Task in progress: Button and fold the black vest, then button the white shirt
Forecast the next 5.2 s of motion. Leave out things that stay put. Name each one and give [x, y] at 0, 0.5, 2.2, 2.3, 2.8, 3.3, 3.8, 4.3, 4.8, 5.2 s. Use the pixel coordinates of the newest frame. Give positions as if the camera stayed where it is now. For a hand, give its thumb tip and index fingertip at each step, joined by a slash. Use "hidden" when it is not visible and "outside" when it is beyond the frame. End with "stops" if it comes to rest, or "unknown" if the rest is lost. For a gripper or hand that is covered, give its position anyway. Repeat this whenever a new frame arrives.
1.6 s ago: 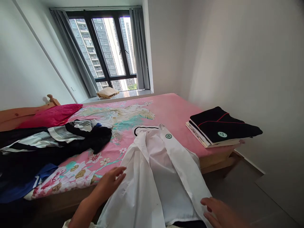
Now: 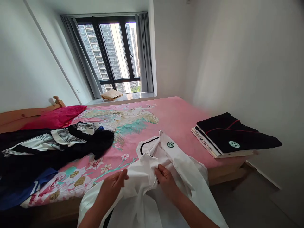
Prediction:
white shirt with green badge: [152, 190] [154, 177] [159, 194] [159, 193] [159, 191] [159, 189] [159, 186] stops
left hand: [125, 170]/[126, 178] [137, 157]/[136, 168] outside [168, 225]/[165, 219] outside outside [168, 200]/[176, 201] [176, 208]/[179, 213] [172, 208]/[177, 210] [173, 204]/[177, 203]
right hand: [155, 170]/[155, 175] [171, 159]/[168, 151] [219, 225]/[215, 225] [201, 214]/[196, 214] [183, 212]/[178, 209] [179, 216]/[177, 215] [185, 199]/[187, 202] [176, 204]/[175, 207] [178, 207]/[176, 206] [179, 207]/[180, 207]

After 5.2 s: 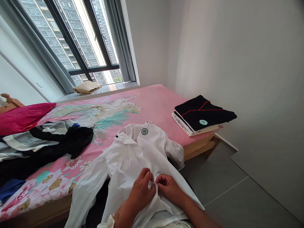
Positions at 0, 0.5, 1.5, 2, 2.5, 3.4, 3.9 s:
left hand: [150, 185]/[153, 182] [151, 187]/[154, 188] [152, 188]/[153, 187] [151, 189]/[154, 187] [151, 188]/[155, 189] [145, 169]/[146, 173] [144, 170]/[146, 171]
right hand: [156, 185]/[157, 185] [156, 186]/[157, 187] [156, 185]/[159, 183] [156, 186]/[159, 185] [150, 172]/[151, 171] [149, 169]/[148, 170] [148, 170]/[147, 172]

